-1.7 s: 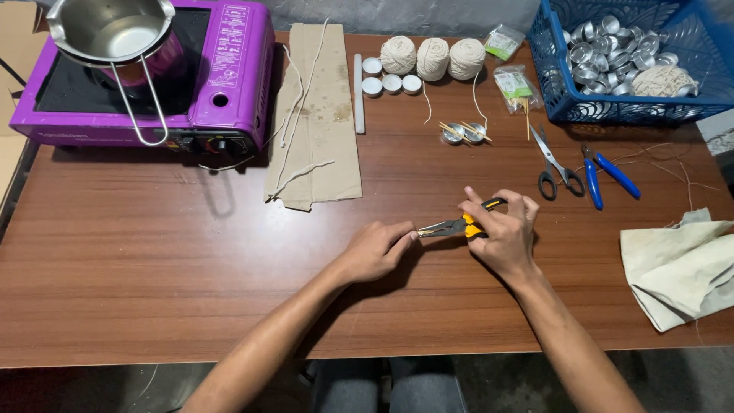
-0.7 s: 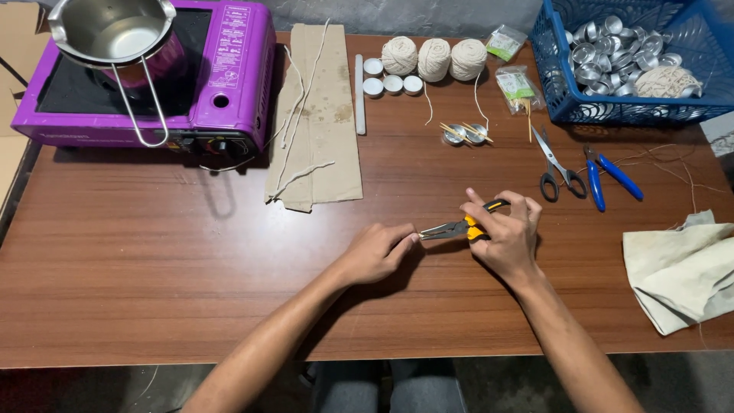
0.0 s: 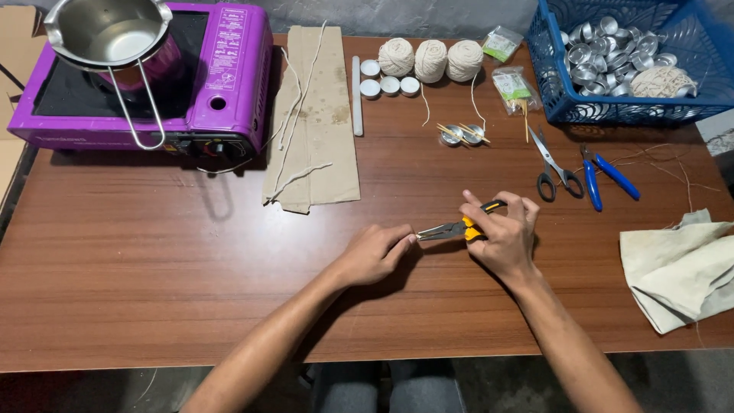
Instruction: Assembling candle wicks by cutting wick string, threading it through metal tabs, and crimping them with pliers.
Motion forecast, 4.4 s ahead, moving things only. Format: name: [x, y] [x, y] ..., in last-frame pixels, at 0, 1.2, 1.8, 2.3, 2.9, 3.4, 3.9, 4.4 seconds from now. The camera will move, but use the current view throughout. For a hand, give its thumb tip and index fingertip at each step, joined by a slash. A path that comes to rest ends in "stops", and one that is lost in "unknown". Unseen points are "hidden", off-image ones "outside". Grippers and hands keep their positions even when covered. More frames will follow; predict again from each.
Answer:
yellow and black needle-nose pliers: [467, 227] [448, 290] [440, 279] [440, 278] [447, 275] [446, 279] [446, 280] [477, 213]
right hand: [475, 230]/[461, 211] [457, 325]/[432, 307] [447, 310]/[426, 304] [443, 305]/[423, 302] [431, 294]/[433, 300] [435, 305]/[436, 298] [441, 302]/[427, 299] [464, 229]/[466, 214]

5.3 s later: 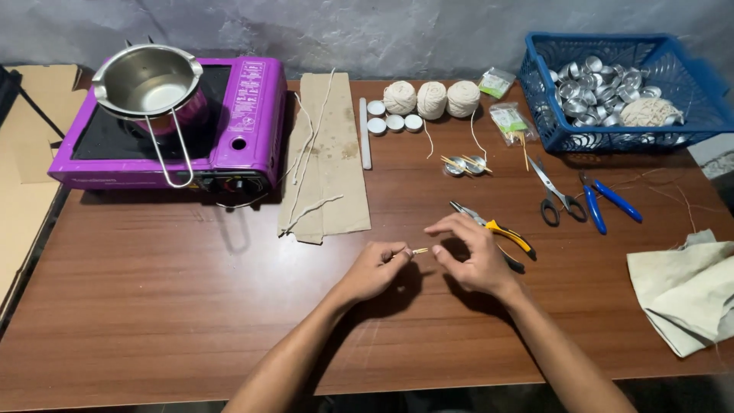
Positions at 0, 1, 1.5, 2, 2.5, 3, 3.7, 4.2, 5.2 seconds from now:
right hand: [434, 247]/[427, 235] [421, 260]/[415, 251] [425, 257]/[420, 256] [424, 260]/[417, 255] [425, 256]/[426, 268] [419, 247]/[422, 259] [419, 250]/[420, 260] [420, 250]/[420, 259] [419, 264]/[418, 251]

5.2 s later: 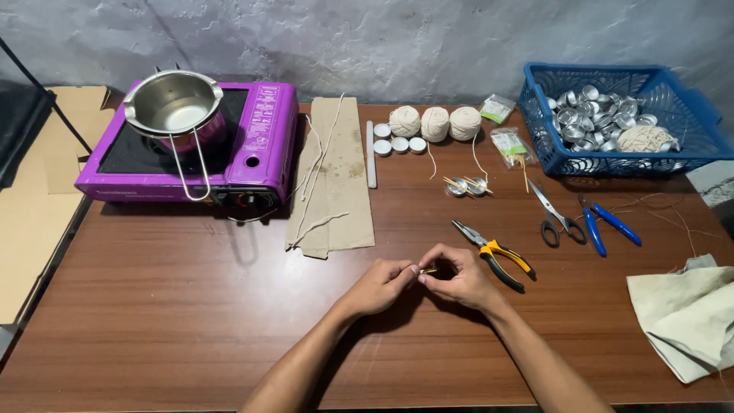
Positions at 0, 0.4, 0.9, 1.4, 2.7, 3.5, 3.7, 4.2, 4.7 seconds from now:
yellow and black needle-nose pliers: [489, 249] [489, 249] [489, 249] [487, 248] [506, 245] [471, 269] [470, 268] stops
right hand: [421, 279]/[420, 267] [420, 280]/[421, 273] [421, 277]/[422, 271] [484, 260]/[500, 246] [490, 260]/[496, 274] [470, 280]/[477, 278] [469, 278]/[479, 277] [468, 276]/[479, 277] [464, 275]/[477, 276]

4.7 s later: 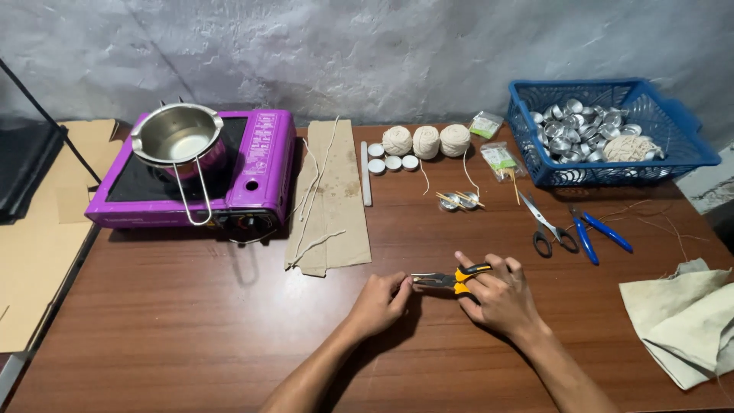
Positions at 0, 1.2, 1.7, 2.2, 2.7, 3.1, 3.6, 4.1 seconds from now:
yellow and black needle-nose pliers: [458, 281] [472, 265] [439, 271] [440, 273] [440, 273] [463, 270] [459, 279] [460, 279]
short wick assembly with thin wooden sticks: [419, 278] [424, 285] [426, 287] [426, 290] [425, 291] [419, 282] stops
right hand: [459, 288]/[472, 288] [451, 294]/[454, 282] [428, 296]/[435, 291] [432, 296]/[429, 288] [429, 295]/[437, 296] [454, 284]/[469, 283] [452, 291]/[465, 286] [454, 289]/[468, 288]

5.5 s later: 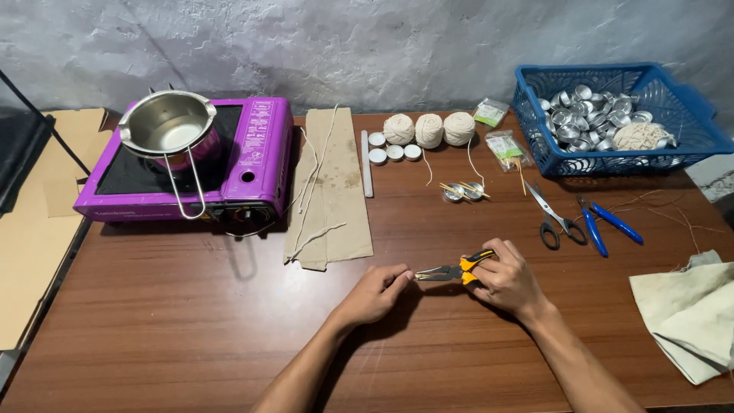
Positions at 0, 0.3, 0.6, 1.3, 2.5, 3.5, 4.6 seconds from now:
yellow and black needle-nose pliers: [464, 271] [464, 271] [465, 272] [468, 270] [468, 273] [513, 240] [511, 230]
short wick assembly with thin wooden sticks: [421, 275] [421, 275] [421, 277] [422, 279] [423, 279] [413, 265] [411, 260]
right hand: [467, 277]/[480, 277] [467, 277]/[483, 279] [466, 278]/[481, 279] [463, 275]/[480, 277] [463, 280]/[480, 281] [510, 256]/[518, 262] [493, 248]/[511, 240]

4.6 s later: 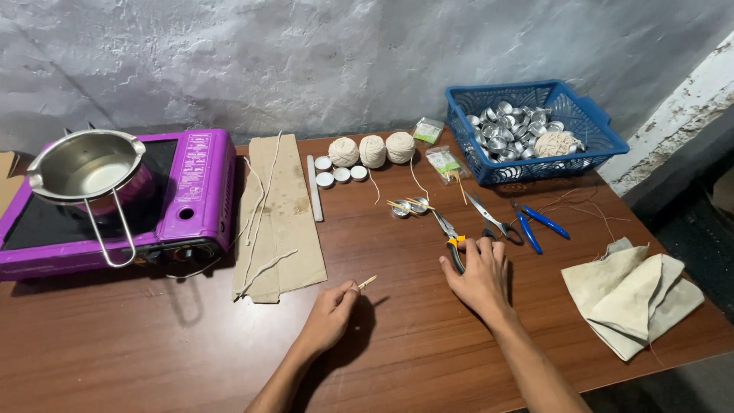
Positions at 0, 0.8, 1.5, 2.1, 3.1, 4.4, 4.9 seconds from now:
right hand: [443, 260]/[460, 251] [512, 147]/[521, 154] [506, 141]/[527, 166] [501, 142]/[528, 150] [527, 147]/[533, 141] [408, 241]/[408, 236] [379, 292]/[372, 278]

